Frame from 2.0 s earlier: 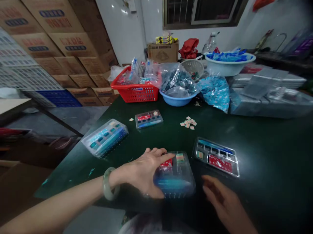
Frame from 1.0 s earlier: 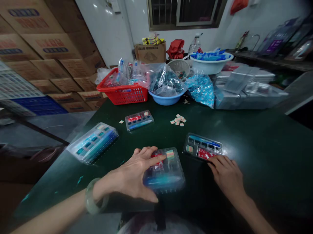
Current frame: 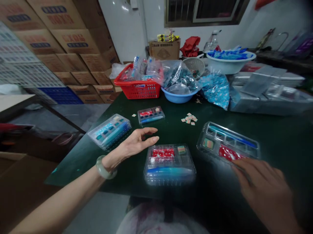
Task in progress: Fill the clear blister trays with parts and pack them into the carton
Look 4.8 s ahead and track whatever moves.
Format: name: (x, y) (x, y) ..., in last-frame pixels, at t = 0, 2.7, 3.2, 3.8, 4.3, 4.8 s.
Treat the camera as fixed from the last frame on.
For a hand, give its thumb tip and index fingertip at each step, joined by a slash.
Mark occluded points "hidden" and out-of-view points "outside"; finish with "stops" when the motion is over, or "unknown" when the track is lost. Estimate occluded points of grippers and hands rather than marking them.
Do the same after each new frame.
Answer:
stack of filled blister trays with red parts: (169, 165) (109, 107) (112, 107) (116, 106) stops
filled blister tray with red and blue parts: (229, 146) (107, 101) (110, 101) (114, 100) stops
filled blister tray with red and blue parts: (151, 115) (151, 115) (149, 117) (149, 118) (150, 134) (154, 137)
left hand: (159, 139)/(160, 131) (102, 101)/(105, 103) unknown
right hand: (235, 170)/(232, 163) (119, 97)/(119, 103) (147, 114)/(147, 113) (153, 126)/(149, 109) (159, 143)/(147, 123) (162, 146)/(154, 125)

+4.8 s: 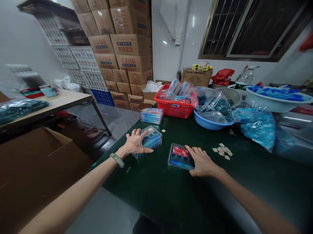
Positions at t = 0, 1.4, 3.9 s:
filled blister tray with red and blue parts: (182, 157) (139, 141) (156, 155)
stack of filled blister trays with blue parts: (147, 141) (145, 152) (157, 159)
left hand: (152, 151)/(149, 130) (135, 140)/(126, 140) unknown
right hand: (192, 171)/(186, 145) (153, 150)/(141, 130) (168, 141)/(170, 132)

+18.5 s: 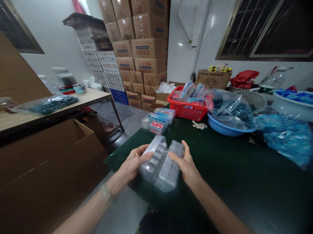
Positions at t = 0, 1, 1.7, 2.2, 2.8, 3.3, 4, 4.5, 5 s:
stack of empty clear blister trays: (153, 159) (134, 154) stops
stack of empty clear blister trays: (170, 166) (193, 176) (191, 189) (186, 162) (190, 193) (193, 194) (156, 182) (163, 174) (170, 182)
single empty clear blister tray: hidden hidden hidden hidden hidden hidden (191, 129) (185, 131) (185, 131)
left hand: (154, 153)/(155, 147) (131, 150)/(128, 146) (170, 165)/(188, 170) (191, 173)/(182, 155) (190, 190)/(186, 170) (190, 188)/(188, 175) (151, 189)/(153, 180) (164, 171)/(162, 161) (178, 184)/(177, 173)
right hand: (172, 151)/(184, 140) (207, 167)/(204, 154) (208, 176)/(200, 156) (195, 180)/(197, 160) (194, 202)/(193, 204) (198, 199)/(197, 205) (194, 141)/(191, 143) (171, 167)/(175, 169) (179, 191)/(179, 196)

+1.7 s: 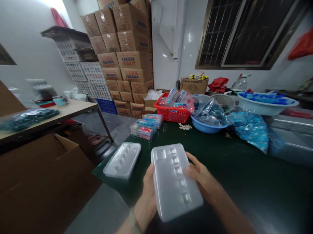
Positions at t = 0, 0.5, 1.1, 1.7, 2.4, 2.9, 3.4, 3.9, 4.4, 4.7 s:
stack of empty clear blister trays: (176, 181) (171, 159) (175, 185) (177, 185) (145, 182) (151, 174) (157, 178) (144, 180) (142, 179) (152, 176)
left hand: (157, 162)/(172, 165) (174, 166)/(167, 154) (174, 181)/(172, 167) (175, 181)/(174, 171) (141, 189)/(142, 181) (152, 169)/(150, 162) (163, 178)/(163, 170) (143, 178)/(143, 174) (142, 178)/(141, 169) (157, 174)/(156, 165)
right hand: (186, 166)/(183, 153) (178, 173)/(179, 156) (177, 190)/(177, 192) (181, 187)/(180, 193) (178, 141)/(176, 143) (158, 165)/(163, 167) (164, 184)/(166, 189) (179, 154)/(181, 158) (167, 150)/(167, 150) (155, 187)/(163, 186)

